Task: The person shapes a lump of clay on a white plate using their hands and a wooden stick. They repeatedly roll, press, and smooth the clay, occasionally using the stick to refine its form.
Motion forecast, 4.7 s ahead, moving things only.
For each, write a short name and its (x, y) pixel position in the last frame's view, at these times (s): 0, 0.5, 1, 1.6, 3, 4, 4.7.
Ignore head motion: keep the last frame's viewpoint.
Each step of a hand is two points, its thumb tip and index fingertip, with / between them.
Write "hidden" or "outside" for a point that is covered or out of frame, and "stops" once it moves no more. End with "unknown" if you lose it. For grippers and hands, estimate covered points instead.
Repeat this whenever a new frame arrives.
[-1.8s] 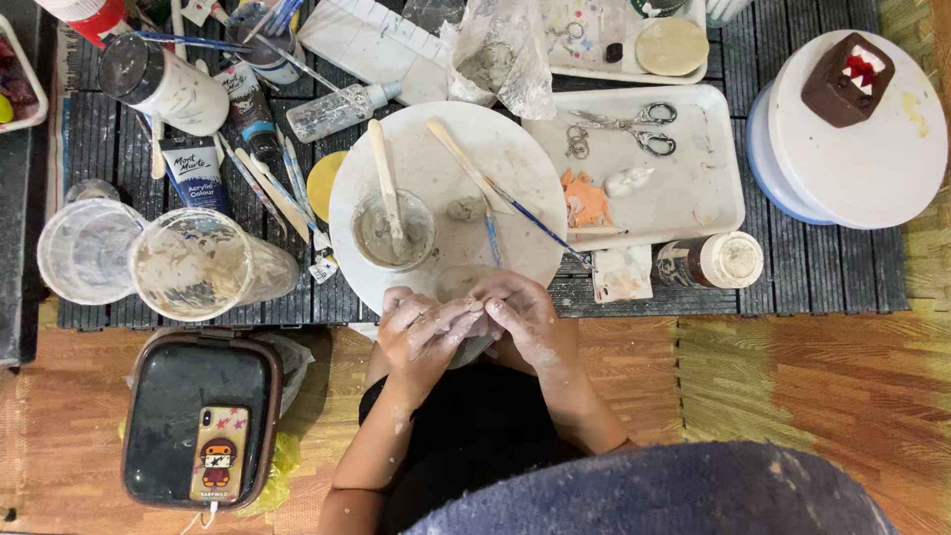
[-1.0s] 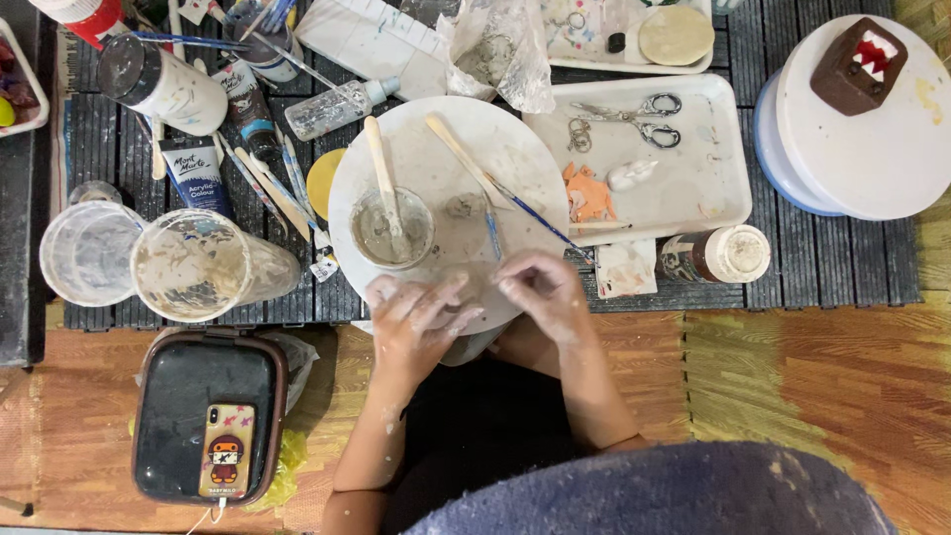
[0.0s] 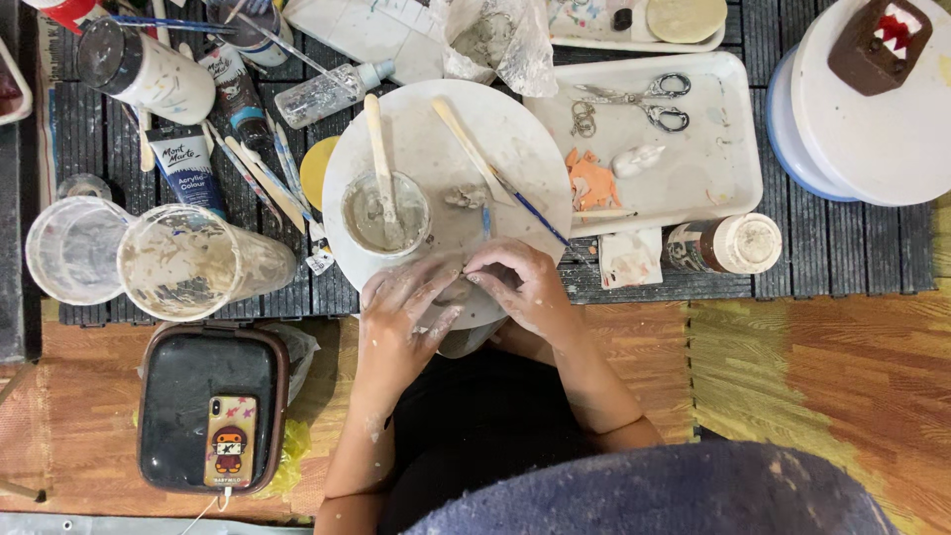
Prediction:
left hand: (458, 312)/(451, 271) (469, 320)/(451, 273) (461, 313)/(445, 274) (462, 315)/(450, 278) (433, 272)/(437, 258) (449, 318)/(434, 257) (451, 319)/(451, 258)
right hand: (470, 277)/(472, 265) (462, 279)/(471, 268) (462, 278)/(466, 266) (462, 278)/(463, 253) (464, 282)/(462, 263) (459, 311)/(456, 265) (470, 299)/(467, 289)

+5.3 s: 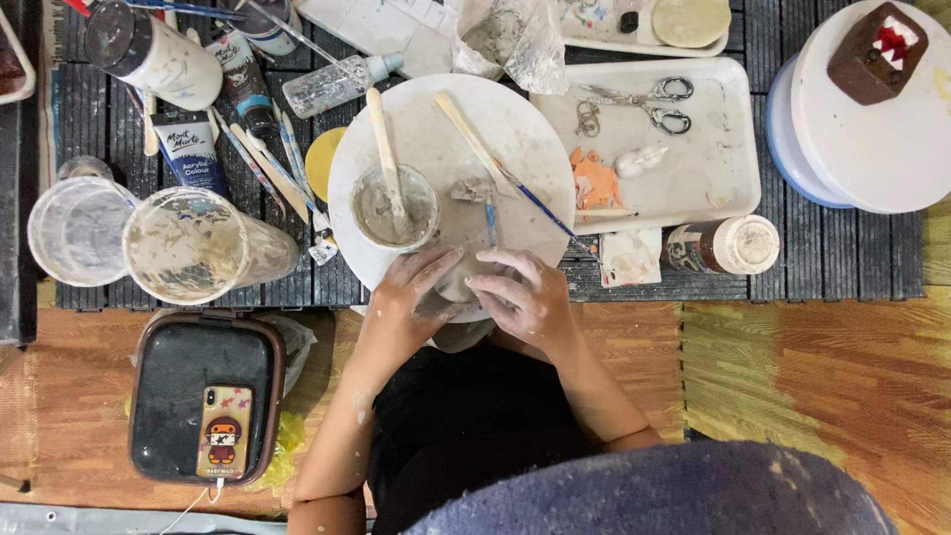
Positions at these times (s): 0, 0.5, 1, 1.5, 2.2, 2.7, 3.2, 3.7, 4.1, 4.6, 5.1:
small clear cup of wet clay: (395, 208) (395, 208) (395, 208) (395, 208) (395, 208) (395, 208) (395, 208) (395, 208) (395, 208) (398, 218) (421, 186)
wooden stick with clay-coated tip: (386, 155) (386, 155) (386, 155) (386, 155) (386, 155) (386, 155) (386, 155) (386, 155) (386, 155) (386, 155) (435, 131)
left hand: (461, 312)/(461, 250) (462, 308)/(462, 250) (462, 306)/(460, 247) (465, 307)/(462, 250) (466, 306)/(462, 248) (469, 305)/(462, 247) (470, 305)/(448, 252) (463, 302)/(438, 265) (420, 294)/(394, 266) (442, 257)/(353, 168) (444, 236)/(387, 136)
right hand: (480, 287)/(476, 280) (485, 292)/(480, 282) (483, 285)/(480, 275) (482, 286)/(471, 275) (490, 292)/(477, 281) (514, 266)/(518, 264) (485, 203)/(488, 192) (496, 195)/(494, 190) (494, 214)/(514, 204) (502, 191)/(490, 174) (440, 144)/(437, 110)

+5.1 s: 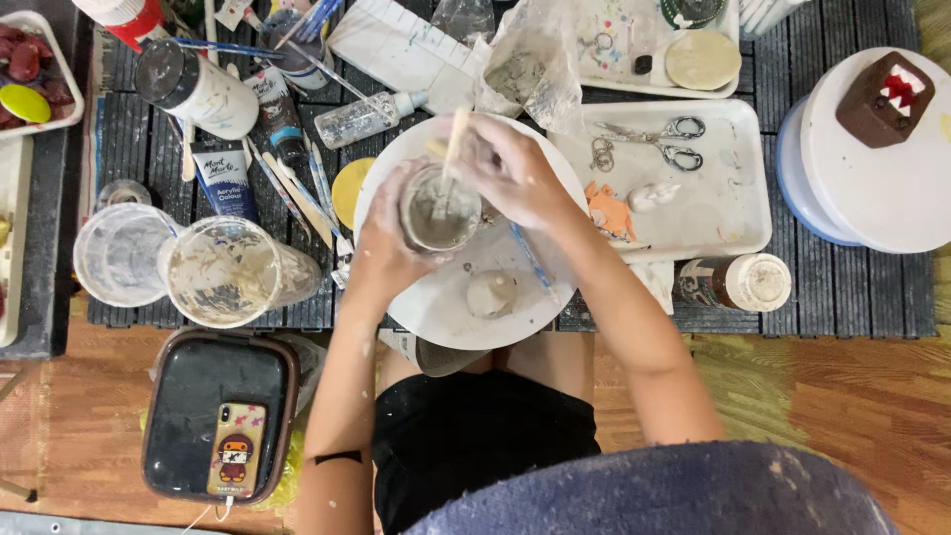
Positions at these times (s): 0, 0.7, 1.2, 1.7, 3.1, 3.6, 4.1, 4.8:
small clear cup of wet clay: (440, 210) (436, 213) (429, 205) (427, 204) stops
wooden stick with clay-coated tip: (453, 160) (474, 200) (492, 200) (477, 211) (461, 174) (466, 172) (471, 164) (508, 147)
left hand: (458, 258)/(408, 165) (459, 249)/(410, 169) (459, 239)/(394, 161) (459, 239)/(394, 158) (459, 245)/(391, 167) (460, 242)/(390, 166) (456, 240)/(385, 166) (458, 243)/(416, 216)
right hand: (457, 172)/(455, 142) (498, 206)/(478, 201) (507, 202)/(499, 192) (467, 209)/(464, 204) (464, 174)/(455, 162) (464, 172)/(455, 163) (472, 164)/(467, 159) (547, 133)/(532, 128)

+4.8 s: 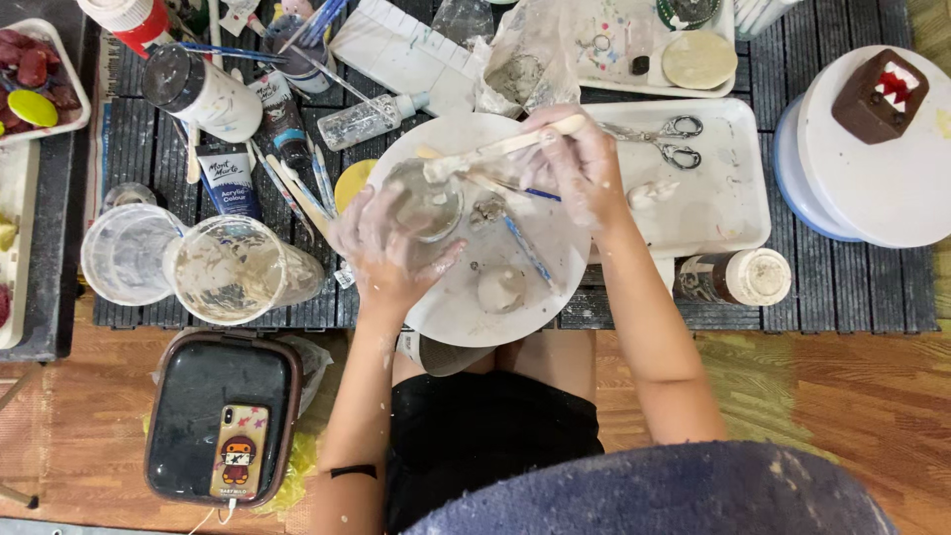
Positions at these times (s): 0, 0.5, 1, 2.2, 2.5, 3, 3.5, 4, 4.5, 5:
wooden stick with clay-coated tip: (505, 147) (567, 130) (561, 133) (473, 197) (465, 202) (478, 203) stops
rough gray clay lump: (486, 211) (467, 190) (447, 168) (406, 195) (363, 206) (423, 231) (405, 254) (443, 239) (440, 241) (433, 242)
left hand: (458, 243)/(416, 217) (486, 234)/(479, 208) (445, 193)/(442, 168) (393, 217)/(382, 185) (364, 222)/(348, 182) (428, 251)/(401, 214) (405, 254)/(396, 235) (433, 248)/(417, 223) (434, 259)/(420, 236) (415, 248)/(389, 221)
right hand: (543, 133)/(528, 129) (629, 122)/(610, 122) (625, 127)/(611, 123) (501, 207)/(497, 193) (496, 192)/(513, 143) (442, 245)/(427, 212) (448, 245)/(426, 233) (463, 251)/(444, 202) (462, 234)/(439, 224) (460, 250)/(439, 221)

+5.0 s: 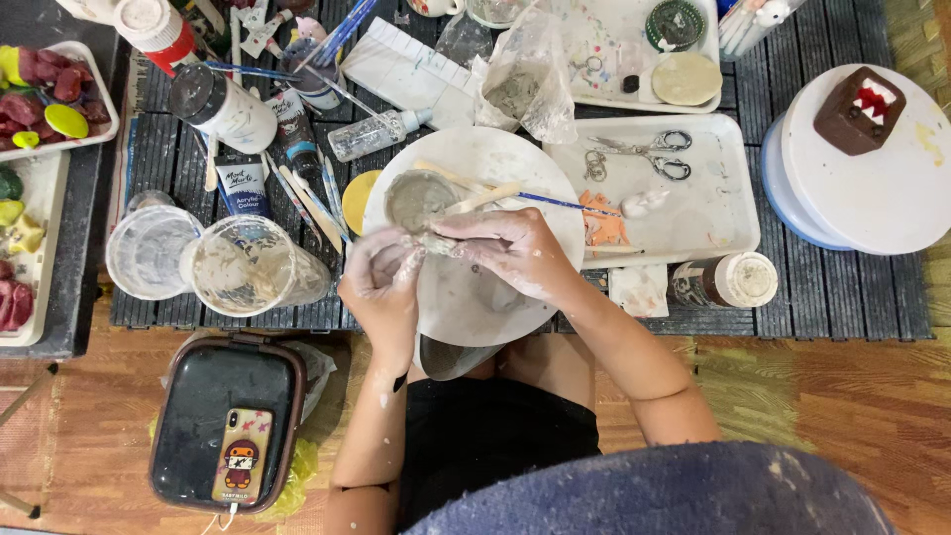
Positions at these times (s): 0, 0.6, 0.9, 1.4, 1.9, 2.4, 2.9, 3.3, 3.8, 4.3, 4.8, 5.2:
rough gray clay lump: (437, 242) (443, 253) (447, 251) (439, 248) (447, 242) (470, 237) (500, 224) (504, 224) (501, 233) (494, 264) (479, 262) (486, 266)
left hand: (419, 250)/(396, 223) (437, 280)/(426, 250) (437, 277)/(424, 264) (445, 270)/(413, 243) (433, 253)/(423, 235) (457, 257)/(433, 222) (481, 256)/(473, 228) (501, 271)/(497, 255) (483, 280)/(468, 252) (491, 288)/(472, 257) (468, 282)/(460, 251) (478, 282)/(468, 259)
right hand: (462, 251)/(442, 222) (472, 249)/(431, 219) (468, 277)/(434, 221) (474, 262)/(450, 232) (466, 256)/(457, 188) (485, 252)/(459, 213) (507, 228)/(483, 216) (519, 201)/(503, 211) (510, 232)/(480, 209) (496, 262)/(478, 246) (485, 294)/(468, 236) (498, 272)/(476, 251)

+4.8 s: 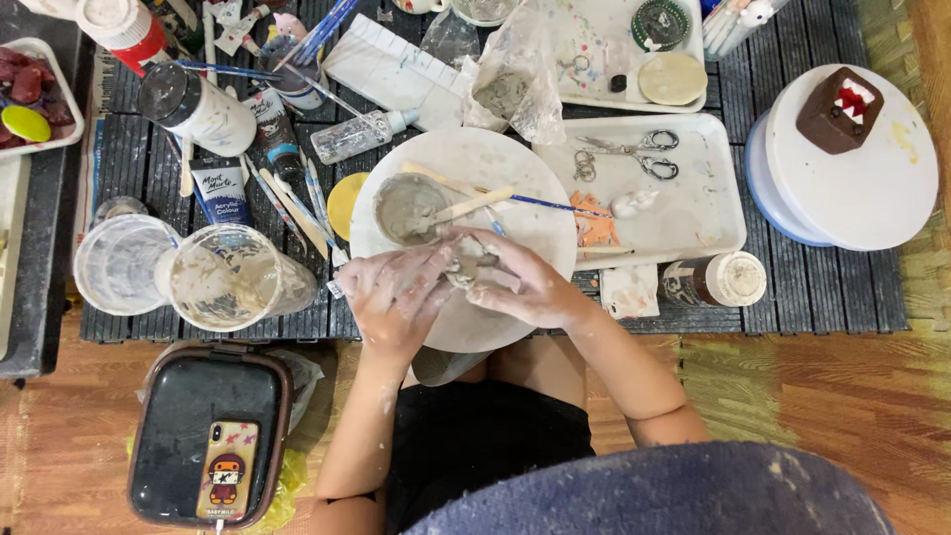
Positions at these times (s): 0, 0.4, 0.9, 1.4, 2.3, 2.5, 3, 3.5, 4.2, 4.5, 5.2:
rough gray clay lump: (468, 262) (475, 266) (471, 252) (402, 283) (420, 283) (428, 275) (430, 289) stops
left hand: (456, 282)/(448, 251) (467, 281)/(457, 258) (460, 275)/(451, 245) (398, 294)/(371, 260) (416, 303)/(412, 279) (425, 294)/(422, 273) (505, 325)/(501, 297) (437, 326)/(428, 311) (411, 317)/(391, 289) (452, 321)/(418, 282) (421, 321)/(394, 294)
right hand: (474, 294)/(455, 235) (486, 272)/(464, 251) (488, 282)/(487, 197) (454, 276)/(438, 257) (525, 263)/(518, 245) (542, 260)/(549, 248) (524, 308)/(536, 298) (474, 331)/(471, 318) (440, 322)/(444, 303) (467, 323)/(468, 307) (541, 295)/(539, 279)

